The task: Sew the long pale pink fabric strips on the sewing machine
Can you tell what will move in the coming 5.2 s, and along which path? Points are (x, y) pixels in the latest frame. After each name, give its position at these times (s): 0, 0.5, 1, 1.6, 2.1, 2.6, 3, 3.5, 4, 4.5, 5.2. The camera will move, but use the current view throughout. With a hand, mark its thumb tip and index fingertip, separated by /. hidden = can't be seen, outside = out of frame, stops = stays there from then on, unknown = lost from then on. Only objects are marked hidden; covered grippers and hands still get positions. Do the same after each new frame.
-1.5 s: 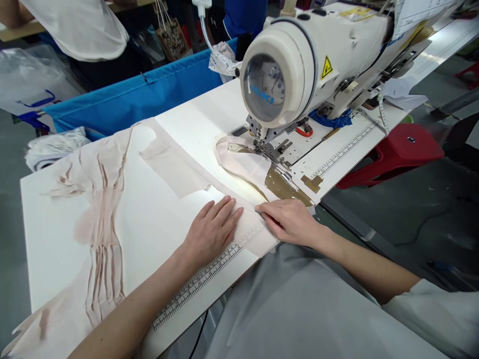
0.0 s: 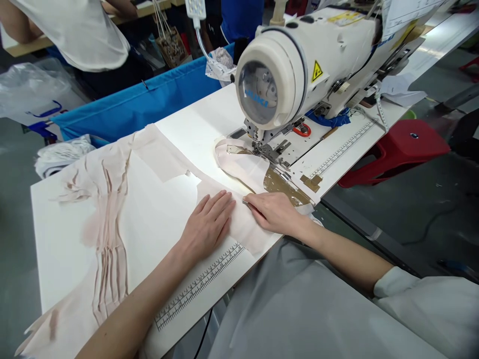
long pale pink fabric strip: (208, 182) (210, 186) (207, 183) (200, 184) (199, 183) (199, 184) (199, 185) (194, 182) (194, 182) (197, 182) (200, 183)
small dark metal tool: (248, 202) (243, 200) (253, 202) (239, 196) (248, 200) (243, 198) (251, 203) (240, 198) (236, 197) (253, 203) (245, 201)
right hand: (253, 206)/(248, 207) (246, 204)/(242, 202) (259, 205)/(254, 206) (241, 199)/(237, 198) (255, 204)/(252, 205) (247, 201)/(241, 200) (258, 207)/(251, 207) (243, 201)/(239, 200) (239, 199)/(235, 198) (259, 204)/(255, 208) (249, 204)/(244, 202)

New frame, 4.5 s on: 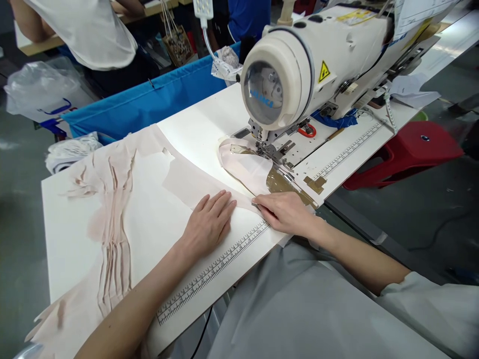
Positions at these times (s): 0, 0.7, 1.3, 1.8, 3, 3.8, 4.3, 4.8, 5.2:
small dark metal tool: (255, 203) (248, 201) (246, 199) (245, 197) (242, 196) (245, 197) (259, 204) (244, 195) (241, 196)
left hand: (228, 218)/(236, 203) (236, 223)/(246, 207) (228, 214)/(232, 198) (233, 217)/(241, 202) (233, 217)/(239, 203) (236, 220)/(244, 204) (236, 219)/(242, 205) stops
right hand: (261, 205)/(258, 209) (251, 204)/(247, 203) (251, 203)/(248, 203) (247, 200)/(243, 199) (249, 201)/(245, 201) (251, 199)/(245, 199) (264, 206)/(260, 208) (247, 196)/(243, 196) (247, 199)/(243, 200)

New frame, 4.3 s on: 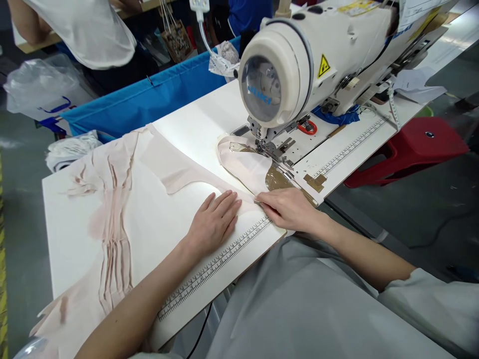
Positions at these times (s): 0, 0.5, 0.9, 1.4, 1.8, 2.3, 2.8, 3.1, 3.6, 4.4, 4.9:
small dark metal tool: (257, 201) (242, 193) (240, 194) (253, 199) (243, 194) (239, 192) (237, 193) (248, 190) (247, 197) (253, 198) (256, 201)
right hand: (262, 203)/(259, 206) (246, 194)/(242, 194) (245, 197)/(241, 198) (260, 202)/(258, 205) (248, 195)/(243, 195) (245, 196)/(243, 198) (242, 194)/(237, 194) (253, 191)/(248, 193) (252, 199)/(247, 198) (258, 199)/(252, 200) (263, 206)/(257, 207)

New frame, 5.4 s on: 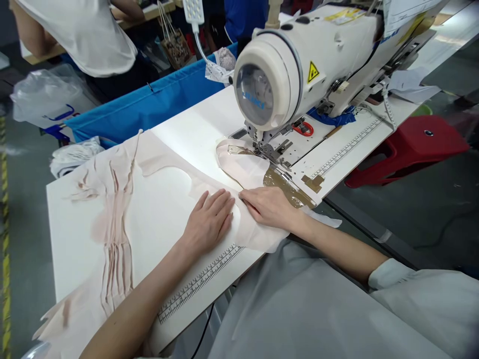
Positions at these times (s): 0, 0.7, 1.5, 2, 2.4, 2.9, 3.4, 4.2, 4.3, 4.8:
small dark metal tool: (242, 197) (240, 196) (241, 197) (254, 204) (241, 196) (249, 201) (239, 195) (250, 201) (251, 199) (245, 200)
right hand: (248, 201)/(243, 200) (245, 201)/(242, 201) (246, 200)/(241, 199) (259, 206)/(256, 207) (246, 198)/(240, 197) (255, 205)/(251, 206) (243, 198)/(239, 197) (254, 205)/(251, 205) (255, 202)/(251, 201) (250, 204)/(246, 203)

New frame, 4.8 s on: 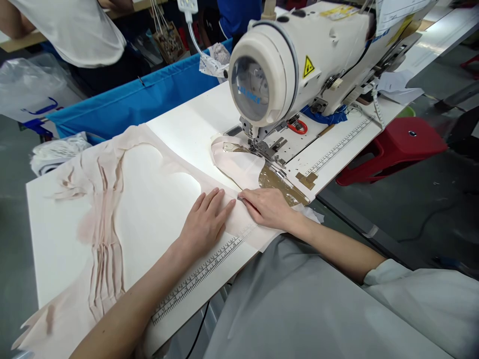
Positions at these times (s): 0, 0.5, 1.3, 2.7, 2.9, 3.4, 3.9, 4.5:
small dark metal tool: (241, 197) (257, 203) (226, 190) (235, 194) (235, 194) (249, 201) (243, 198) (243, 197)
left hand: (221, 217)/(234, 202) (221, 216)/(231, 201) (218, 214)/(225, 197) (218, 217)/(229, 200) (219, 217)/(228, 199) (225, 217)/(232, 202) (230, 221)/(240, 204) (219, 212)/(225, 196)
right hand: (246, 201)/(241, 200) (264, 207)/(257, 207) (229, 192)/(227, 191) (239, 196)/(234, 196) (240, 197)/(235, 197) (256, 205)/(252, 206) (248, 201)/(243, 201) (251, 202)/(246, 203)

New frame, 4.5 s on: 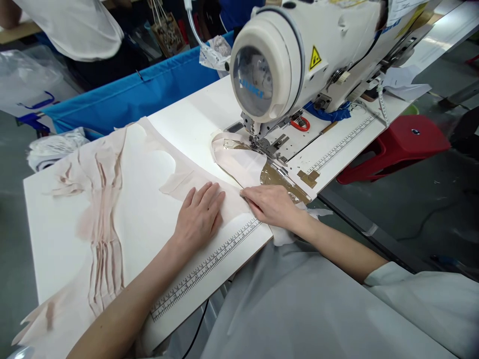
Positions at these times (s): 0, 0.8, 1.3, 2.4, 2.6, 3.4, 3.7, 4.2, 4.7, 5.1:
long pale pink fabric strip: (196, 177) (197, 183) (198, 184) (203, 183) (210, 184) (206, 185) (205, 186) (197, 182) stops
small dark metal tool: (243, 195) (242, 196) (246, 195) (258, 198) (258, 197) (249, 197) (259, 202) (237, 193) (235, 192) (253, 196)
left hand: (219, 210)/(226, 194) (228, 216)/(237, 200) (231, 217)/(240, 202) (233, 220)/(243, 204) (248, 224)/(254, 207) (247, 223)/(254, 207) (248, 224)/(254, 207) (230, 212)/(234, 198) (232, 215)/(234, 200) (232, 217)/(238, 202)
right hand: (251, 200)/(246, 201) (249, 200)/(245, 201) (250, 197)/(244, 197) (264, 198)/(256, 197) (263, 199)/(256, 198) (254, 200)/(250, 200) (265, 207)/(260, 208) (242, 196)/(239, 196) (242, 197)/(238, 198) (259, 198)/(253, 198)

